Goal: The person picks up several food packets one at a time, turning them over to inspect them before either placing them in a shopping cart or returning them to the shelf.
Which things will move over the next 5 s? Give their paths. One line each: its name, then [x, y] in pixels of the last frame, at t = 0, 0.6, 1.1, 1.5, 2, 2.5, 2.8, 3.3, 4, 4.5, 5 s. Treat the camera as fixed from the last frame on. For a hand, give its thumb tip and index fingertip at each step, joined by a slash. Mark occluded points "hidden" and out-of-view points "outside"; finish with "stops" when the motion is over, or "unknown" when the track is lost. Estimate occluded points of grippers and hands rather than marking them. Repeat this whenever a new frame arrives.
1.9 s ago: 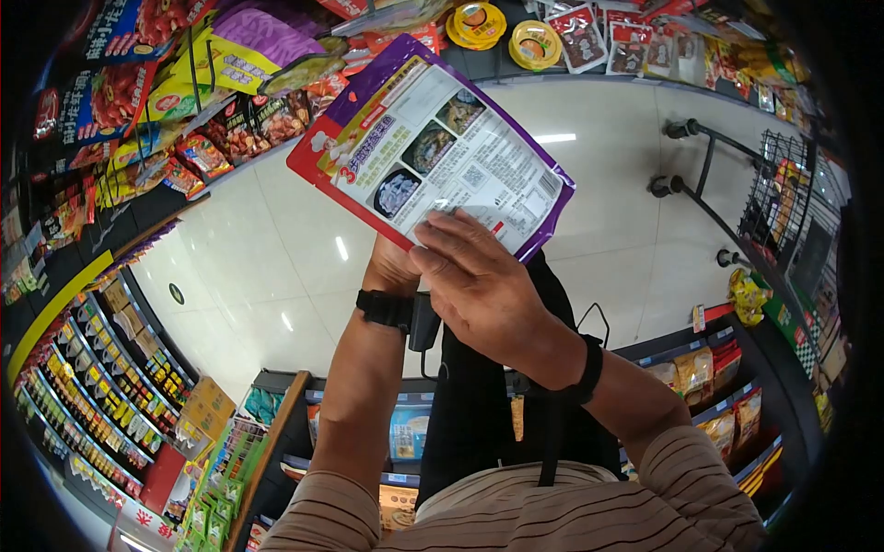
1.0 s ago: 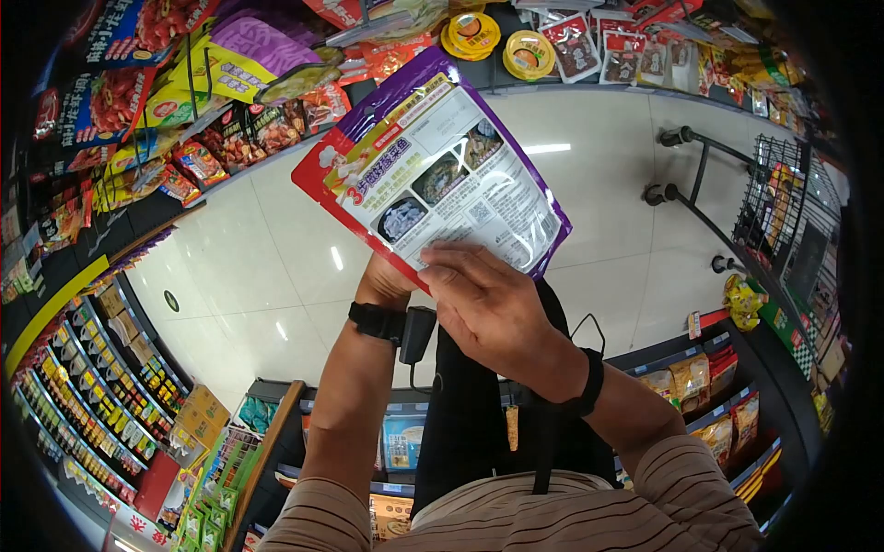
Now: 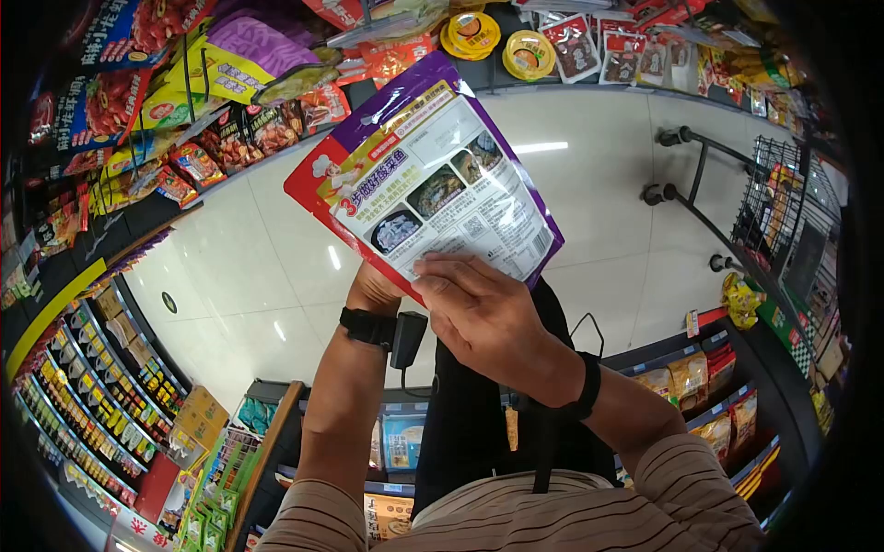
purple pickled fish seasoning packet: [425, 175] [422, 175] [424, 153] [441, 153] [411, 74] [395, 56] [391, 52] [384, 21] [396, 8] stops
left hand: [389, 218]/[425, 196] [421, 230]/[432, 194] [426, 196]/[457, 185] [367, 156]/[374, 139] [350, 73]/[361, 69] [336, 53]/[348, 49] [329, 44]/[343, 44] [323, 11]/[340, 16] [361, 139]/[367, 139] [483, 305]/[476, 306] [580, 303]/[565, 297]
right hand: [435, 307]/[430, 280] [426, 290]/[433, 234] [435, 216]/[442, 175] [492, 153]/[476, 151] [461, 64]/[449, 70] [445, 39]/[435, 45] [441, 33]/[430, 39] [430, 1]/[426, 6] [493, 133]/[489, 142] [607, 275]/[592, 280] [673, 312]/[662, 307]

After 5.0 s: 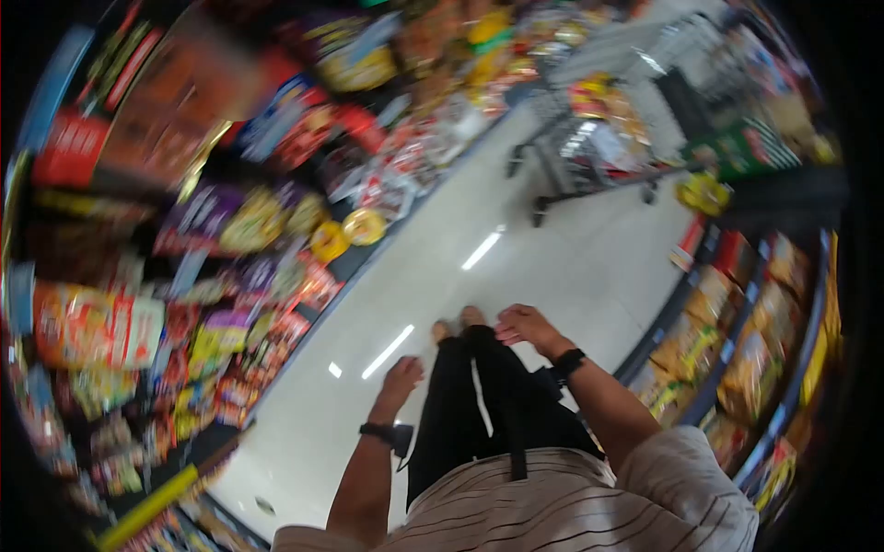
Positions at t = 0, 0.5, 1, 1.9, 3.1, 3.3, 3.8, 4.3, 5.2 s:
red braised pork seasoning packet: hidden [607, 167] [607, 167] [609, 165] [614, 135] [567, 110] [455, 112] [398, 91] outside
left hand: [420, 362]/[422, 363] [410, 332]/[407, 333] [536, 205]/[524, 209] [588, 184]/[564, 185] [640, 107]/[627, 103] [593, 81]/[580, 73] [423, 103]/[431, 84] [311, 136]/[327, 82] unknown
right hand: [503, 316]/[499, 319] [532, 306]/[526, 313] [651, 170]/[641, 175] [618, 174]/[619, 177] [709, 55]/[685, 48] [679, 70]/[632, 84] [591, 104]/[552, 98] [596, 40]/[520, 26] unknown

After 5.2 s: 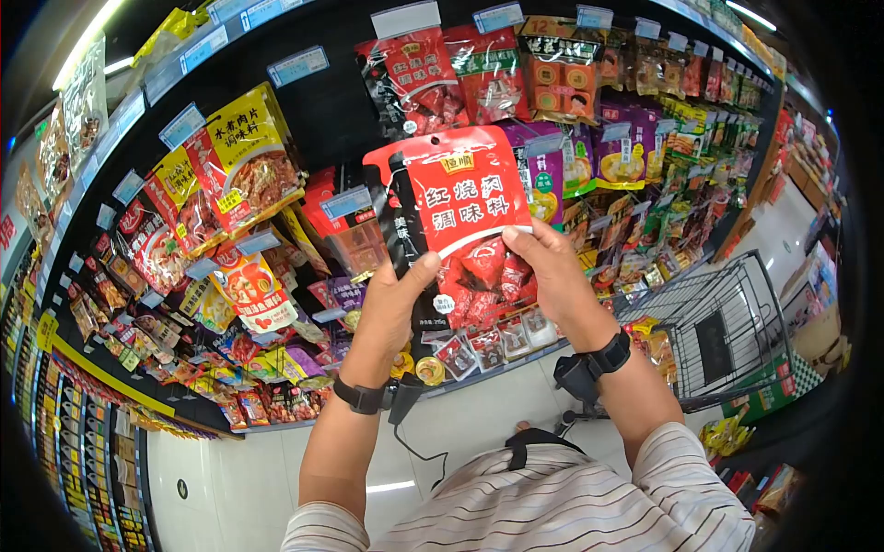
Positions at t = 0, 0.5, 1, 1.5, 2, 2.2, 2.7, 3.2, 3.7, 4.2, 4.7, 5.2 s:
red braised pork seasoning packet: [456, 230] [471, 166] [435, 182] [409, 169] [422, 173] [436, 169] [451, 165] [440, 158] [467, 127] [470, 108] [480, 97] [458, 88]
left hand: [433, 256]/[440, 241] [422, 191]/[438, 182] [452, 187]/[479, 180] [439, 169]/[458, 169] [451, 176]/[471, 177] [466, 173]/[483, 177] [476, 172]/[494, 176] [461, 166]/[482, 170] [406, 134]/[421, 133] [415, 108]/[421, 109] [386, 41]/[368, 41] [375, 21]/[368, 19]
right hand: [511, 230]/[494, 219] [528, 202]/[495, 177] [509, 273]/[495, 249] [487, 263]/[470, 247] [492, 267]/[482, 248] [504, 265]/[495, 248] [517, 263]/[508, 247] [507, 252]/[496, 235] [516, 145]/[477, 137] [490, 98]/[472, 110] [494, 90]/[473, 97] [472, 78]/[455, 88]

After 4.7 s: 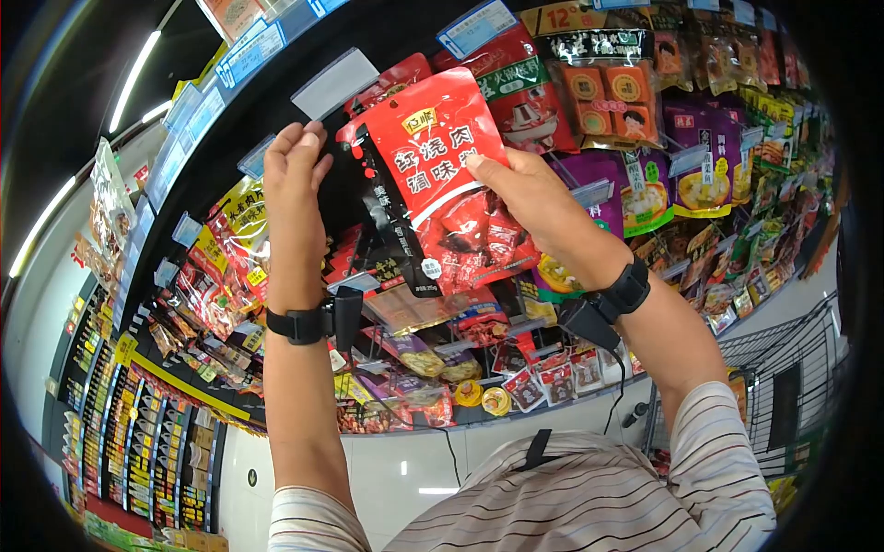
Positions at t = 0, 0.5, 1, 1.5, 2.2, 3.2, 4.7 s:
red braised pork seasoning packet: [441, 184] [414, 170] [406, 164] [415, 145] [424, 163] stops
left hand: [304, 135]/[307, 124] [265, 130]/[283, 109] [274, 130]/[286, 110] [325, 155]/[334, 140] [433, 276]/[436, 260] [582, 469]/[582, 471] [673, 463]/[663, 469]
right hand: [472, 156]/[452, 168] [442, 142]/[427, 158] [424, 135]/[412, 148] [430, 121]/[432, 137] [472, 166]/[480, 131] [682, 494]/[673, 494] [744, 472]/[743, 466]

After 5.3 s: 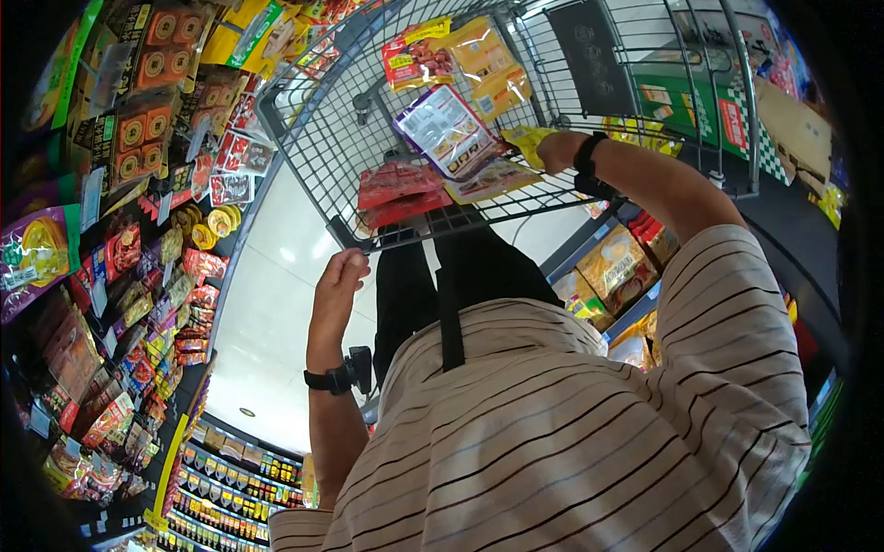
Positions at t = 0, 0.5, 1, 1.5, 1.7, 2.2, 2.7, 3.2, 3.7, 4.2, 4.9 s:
red and blue crayfish seasoning packet: hidden [546, 137] [488, 274] [333, 479] [288, 489] [230, 465] [240, 457] [256, 451] [268, 448] [277, 452] [306, 442]
left hand: [358, 257]/[361, 253] [360, 258]/[364, 252] [334, 313]/[279, 250] [295, 448]/[291, 428] [257, 463]/[260, 450] [230, 473]/[222, 463] [252, 475]/[235, 456] [270, 468]/[241, 445] [280, 463]/[253, 442] [288, 470]/[263, 449] [294, 454]/[282, 433]
right hand: [552, 173]/[550, 160] [555, 131]/[556, 125] [538, 274]/[543, 257] [305, 526]/[312, 509] [255, 537]/[254, 510] [261, 481]/[251, 451] [271, 460]/[257, 445] [295, 462]/[278, 440] [305, 457]/[291, 436] [313, 457]/[299, 436] [340, 453]/[329, 435]

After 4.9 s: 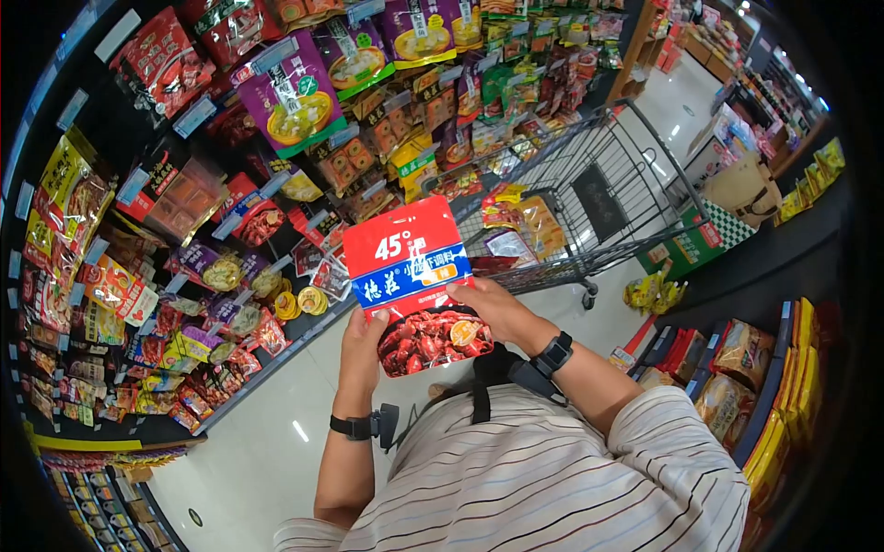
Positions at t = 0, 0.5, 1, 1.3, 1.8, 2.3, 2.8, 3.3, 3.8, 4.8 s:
red and blue crayfish seasoning packet: [416, 286] [422, 280] [467, 269] [499, 255] [524, 238] [494, 260] [423, 294] [311, 322] [296, 317] [287, 278]
left hand: [386, 310]/[384, 296] [385, 297]/[382, 285] [432, 286]/[424, 279] [467, 266]/[459, 259] [495, 244]/[486, 242] [466, 275]/[453, 273] [390, 315]/[386, 310] [277, 334]/[286, 328] [267, 325]/[279, 322] [261, 287]/[269, 289]
right hand: [450, 287]/[437, 290] [458, 268]/[447, 278] [498, 250]/[488, 261] [525, 229]/[513, 240] [550, 220]/[537, 225] [520, 237]/[507, 241] [445, 258]/[437, 269] [326, 289]/[327, 298] [310, 285]/[313, 296] [301, 243]/[297, 260]

